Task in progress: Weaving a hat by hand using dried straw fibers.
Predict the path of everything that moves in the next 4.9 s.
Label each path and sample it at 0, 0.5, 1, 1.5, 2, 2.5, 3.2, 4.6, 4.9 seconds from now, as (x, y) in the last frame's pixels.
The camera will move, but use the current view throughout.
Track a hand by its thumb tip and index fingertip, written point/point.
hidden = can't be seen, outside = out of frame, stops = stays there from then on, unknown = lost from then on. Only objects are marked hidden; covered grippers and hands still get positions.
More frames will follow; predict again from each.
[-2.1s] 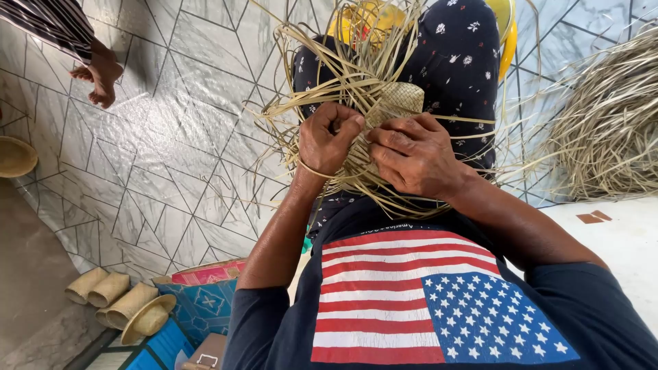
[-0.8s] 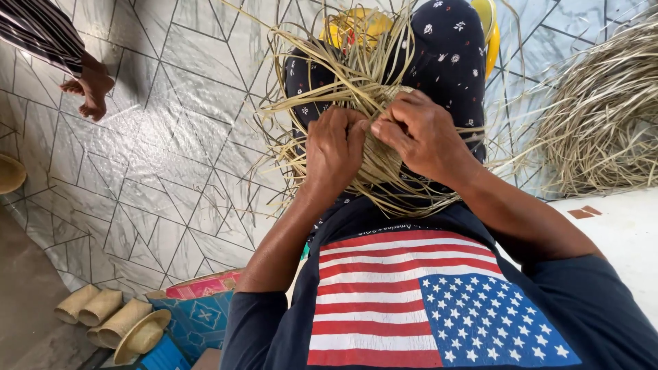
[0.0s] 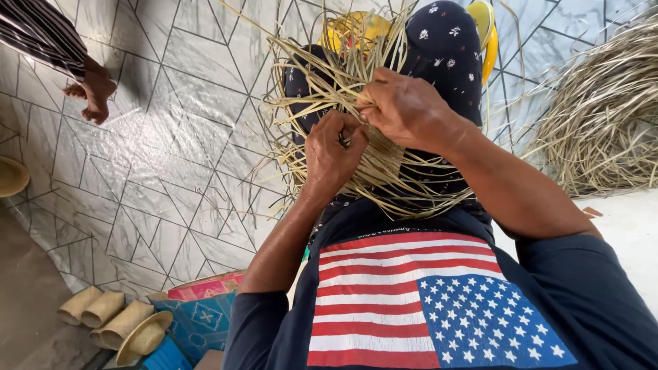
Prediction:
left hand: (360, 132)/(357, 135) (359, 125)/(355, 131) (364, 117)/(356, 129) (373, 122)/(361, 140) (368, 131)/(361, 126) (363, 132)/(353, 140) (367, 108)/(360, 119) (366, 120)/(358, 125) (370, 125)/(362, 127)
right hand: (369, 110)/(372, 109) (356, 111)/(383, 119) (440, 123)/(463, 141) (385, 127)/(391, 139) (372, 127)/(374, 126) (357, 104)/(374, 110) (393, 113)/(399, 116) (359, 102)/(368, 96) (355, 78)/(363, 86)

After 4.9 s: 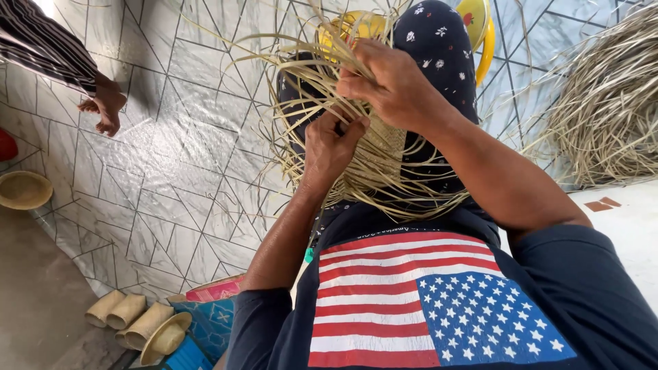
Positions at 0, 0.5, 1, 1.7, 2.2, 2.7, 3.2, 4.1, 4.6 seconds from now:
partly woven straw hat: (377, 142) (375, 142) (377, 140) (374, 136) (369, 131) (363, 130) (361, 129) (368, 132) (367, 138)
left hand: (365, 124)/(358, 126) (371, 108)/(355, 124) (365, 116)/(363, 125) (362, 101)/(356, 121) (339, 97)/(332, 99) (318, 44)/(323, 52) (159, 1)/(182, 33) (364, 113)/(353, 122) (358, 114)/(339, 143)
right hand: (345, 78)/(353, 85) (397, 137)/(405, 134) (384, 125)/(397, 136) (384, 80)/outside (373, 142)/(388, 97) (394, 152)/(389, 115) (393, 159)/(389, 125) (366, 81)/(377, 83) (387, 144)/(389, 146)

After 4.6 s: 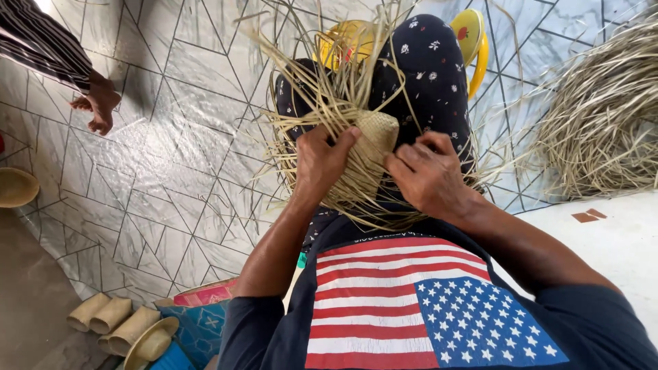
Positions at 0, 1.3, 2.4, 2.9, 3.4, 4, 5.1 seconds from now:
left hand: (358, 127)/(338, 155) (365, 120)/(347, 147) (374, 125)/(358, 131) (368, 128)/(354, 150) (372, 124)/(351, 112) (359, 127)/(354, 125) (340, 162)/(343, 163)
right hand: (385, 157)/(387, 159) (378, 121)/(381, 120) (379, 107)/(374, 112) (369, 116)/(373, 122) (298, 310)/(271, 312) (374, 125)/(376, 121) (371, 157)/(384, 135)

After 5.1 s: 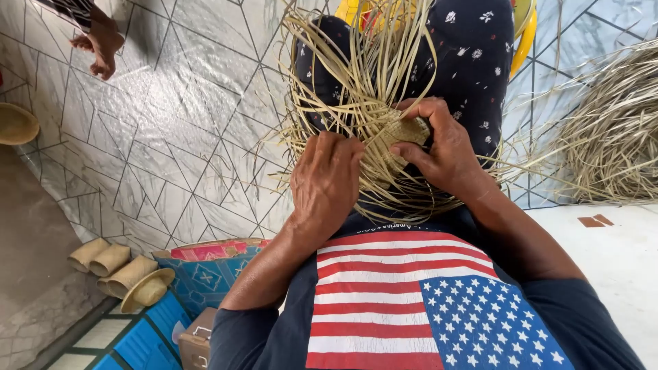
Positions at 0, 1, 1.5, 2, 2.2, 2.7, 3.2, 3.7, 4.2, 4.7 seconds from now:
partly woven straw hat: (383, 142) (367, 154) (375, 150) (375, 138) (379, 136) (376, 137) (385, 143) (379, 148) (381, 142) (389, 139)
left hand: (357, 147)/(360, 148) (354, 142)/(353, 139) (354, 145)/(355, 138) (352, 128)/(354, 123) (354, 125)/(357, 119) (355, 122)/(357, 117) (358, 121)/(362, 121) (353, 116)/(360, 117) (361, 123)/(366, 118) (374, 131)/(375, 129)
right hand: (391, 142)/(411, 119) (370, 116)/(371, 122) (348, 119)/(357, 120) (375, 158)/(375, 164) (372, 157)/(376, 158) (380, 158)/(378, 155) (470, 138)/(453, 135) (384, 166)/(375, 140) (390, 179)/(383, 171) (395, 140)/(418, 145)

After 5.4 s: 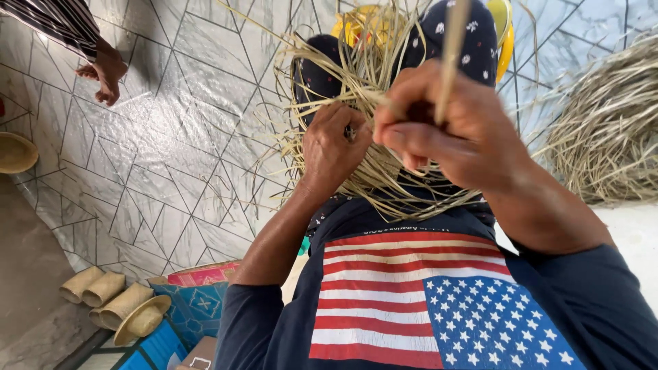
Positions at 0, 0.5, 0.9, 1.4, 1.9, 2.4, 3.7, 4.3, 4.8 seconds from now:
left hand: (360, 127)/(358, 128) (363, 133)/(362, 134) (362, 127)/(360, 130) (369, 121)/(366, 125) (366, 117)/(365, 126) (370, 122)/(370, 127) (370, 126)/(359, 135) (377, 107)/(362, 133) (374, 112)/(356, 141)
right hand: (390, 133)/(388, 121) (378, 108)/(374, 105) (360, 113)/(374, 112) (370, 128)/(384, 128) (399, 127)/(397, 127) (380, 121)/(386, 130) (357, 107)/(365, 105) (378, 157)/(391, 153) (390, 128)/(412, 144)

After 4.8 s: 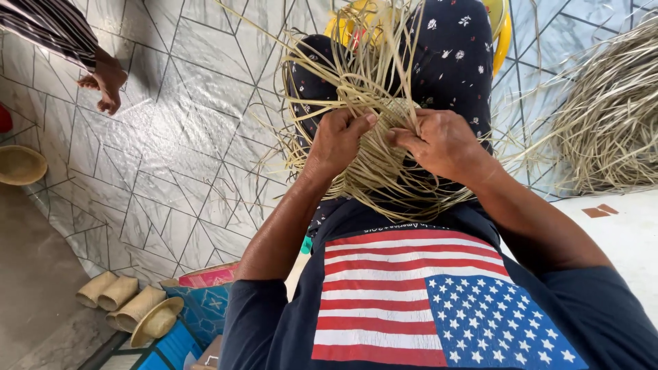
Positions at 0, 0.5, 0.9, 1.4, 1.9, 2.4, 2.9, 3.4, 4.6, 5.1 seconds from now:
partly woven straw hat: (378, 142) (384, 146) (383, 145) (387, 142) (381, 145) (382, 143) (382, 144) (390, 153) (396, 139) (385, 139)
left hand: (371, 111)/(355, 142) (371, 124)/(356, 139) (371, 121)/(351, 138) (372, 117)/(355, 131) (387, 108)/(377, 115) (378, 110)/(357, 137) (374, 112)/(350, 143) (377, 125)/(368, 125) (394, 110)/(382, 108) (370, 104)/(366, 88)
right hand: (388, 128)/(411, 143) (370, 102)/(368, 107) (378, 105)/(390, 100) (361, 97)/(366, 97) (388, 144)/(396, 148) (396, 122)/(416, 120) (391, 113)/(400, 138) (382, 113)/(377, 118) (404, 127)/(410, 125) (557, 144)/(638, 70)

